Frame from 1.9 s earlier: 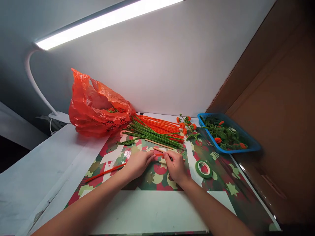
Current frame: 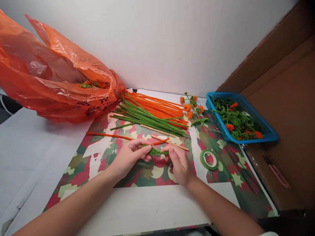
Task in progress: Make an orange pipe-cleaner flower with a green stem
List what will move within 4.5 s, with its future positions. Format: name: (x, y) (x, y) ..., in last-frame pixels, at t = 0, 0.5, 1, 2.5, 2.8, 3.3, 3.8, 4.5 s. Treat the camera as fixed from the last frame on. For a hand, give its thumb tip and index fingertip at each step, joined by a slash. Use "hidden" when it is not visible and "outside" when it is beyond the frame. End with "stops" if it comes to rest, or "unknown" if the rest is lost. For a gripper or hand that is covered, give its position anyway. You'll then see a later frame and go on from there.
green pipe-cleaner leaf: (155, 151) (151, 152) (149, 155) (149, 149) (147, 149) (147, 148) (149, 145) (150, 143)
left hand: (153, 147)/(152, 146) (149, 144)/(148, 146) (156, 161)/(156, 149) (146, 141)/(147, 146) (145, 139)/(146, 144) (136, 133)/(153, 142) (155, 156)/(156, 160) (153, 150)/(155, 153)
right hand: (170, 147)/(160, 156) (168, 151)/(163, 158) (169, 149)/(166, 158) (158, 158)/(155, 156) (157, 161)/(153, 161) (159, 157)/(156, 157) (156, 160)/(159, 162) (155, 158)/(158, 161)

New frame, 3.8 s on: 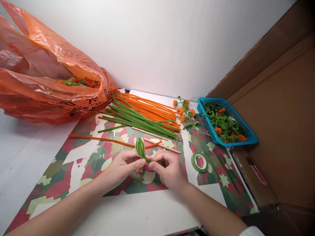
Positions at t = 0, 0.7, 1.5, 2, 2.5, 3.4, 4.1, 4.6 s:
green pipe-cleaner leaf: (141, 149) (142, 146) (165, 132) (137, 150) (140, 151) (140, 153) (141, 156) (138, 160)
left hand: (147, 161)/(148, 165) (145, 155)/(147, 157) (148, 155)/(150, 152) (145, 151)/(147, 150) (149, 160)/(144, 156) (143, 151)/(144, 153) (147, 157)/(142, 152) (148, 161)/(144, 155)
right hand: (148, 165)/(151, 167) (147, 163)/(150, 166) (163, 146)/(164, 148) (152, 158)/(151, 161) (148, 163)/(148, 168) (148, 164)/(150, 172) (155, 160)/(148, 161) (151, 165)/(149, 172)

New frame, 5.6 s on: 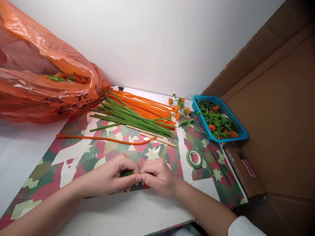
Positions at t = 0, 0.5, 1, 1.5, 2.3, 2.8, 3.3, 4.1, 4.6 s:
green pipe-cleaner leaf: (128, 174) (146, 163) (142, 164) (145, 163) (131, 151) (103, 127) (99, 130) stops
left hand: (142, 180)/(132, 189) (141, 166)/(133, 179) (142, 165)/(133, 177) (140, 165)/(131, 177) (132, 147)/(126, 150) (103, 126)/(102, 123) unknown
right hand: (143, 175)/(147, 186) (143, 170)/(140, 168) (145, 164)/(143, 170) (142, 166)/(140, 166) (141, 167)/(142, 169) (172, 126)/(169, 125) (176, 97)/(173, 96) (181, 92)/(176, 94) (177, 94)/(173, 96)

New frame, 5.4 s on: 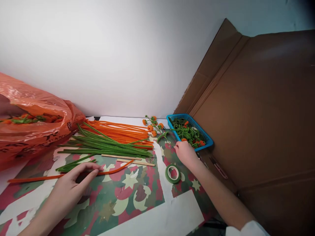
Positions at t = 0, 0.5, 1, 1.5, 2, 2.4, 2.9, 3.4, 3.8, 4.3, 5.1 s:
thin green floral wire: hidden hidden (204, 165) (214, 173) (186, 152) (175, 154) (172, 151) (157, 160) (94, 217) (91, 205) (93, 204)
left hand: (100, 169)/(98, 169) (102, 171)/(100, 170) (103, 172)/(100, 170) (104, 172)/(102, 170) (103, 172)/(100, 171) (105, 173)/(101, 171) (105, 173)/(102, 172) (103, 166)/(105, 159) (102, 145)/(104, 156) (127, 159)/(126, 171) (125, 162)/(124, 174)
right hand: (176, 146)/(177, 149) (185, 157)/(183, 158) (190, 161)/(188, 160) (226, 188)/(235, 194) (186, 155)/(187, 160) (175, 155)/(173, 153) (173, 152)/(171, 152) (164, 166)/(161, 166) (118, 197)/(117, 192) (133, 139)/(130, 139) (132, 144)/(136, 146)

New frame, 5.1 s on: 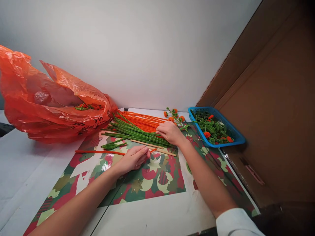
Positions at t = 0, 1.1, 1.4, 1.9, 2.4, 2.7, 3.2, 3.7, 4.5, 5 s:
thin green floral wire: (126, 176) (126, 176) (126, 176) (127, 177) (127, 179) (126, 171) (142, 149) (146, 162) (150, 163) (139, 160)
orange flower sprig with green leaves: (176, 119) (176, 119) (176, 119) (176, 119) (176, 119) (176, 119) (176, 119) (175, 116) (170, 119) (168, 118)
left hand: (150, 147)/(149, 157) (150, 146)/(149, 158) (150, 146)/(149, 157) (150, 147)/(150, 158) (146, 142)/(148, 153) (128, 126)/(135, 132) (103, 96)/(109, 101) (119, 108)/(120, 111) (140, 110)/(138, 111) (143, 108)/(142, 108)
right hand: (155, 132)/(158, 134) (155, 133)/(156, 133) (154, 132)/(157, 133) (154, 131)/(157, 133) (158, 126)/(153, 117) (128, 153)/(133, 158) (134, 153)/(137, 157) (174, 120)/(175, 119) (176, 123)/(174, 127) (174, 127)/(175, 129)

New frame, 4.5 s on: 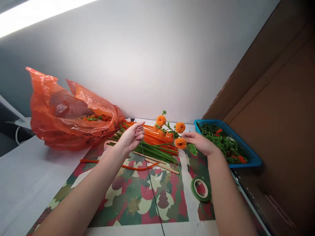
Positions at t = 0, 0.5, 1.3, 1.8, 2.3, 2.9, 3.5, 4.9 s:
thin green floral wire: (150, 180) (139, 177) (137, 181) (140, 181) (149, 177) (158, 188) (160, 199) (157, 207)
orange flower sprig with green leaves: (174, 132) (172, 133) (172, 133) (183, 130) stops
left hand: (145, 123)/(143, 124) (147, 122)/(146, 122) (143, 125)/(150, 124) (147, 129)/(149, 128) (160, 136)/(156, 138) (174, 150)/(171, 156) stops
right hand: (181, 137)/(178, 141) (178, 141)/(179, 144) (180, 137)/(180, 142) (189, 134)/(187, 137) (178, 124)/(179, 131) (164, 134)/(175, 143) (165, 131)/(175, 145) (163, 137)/(174, 145)

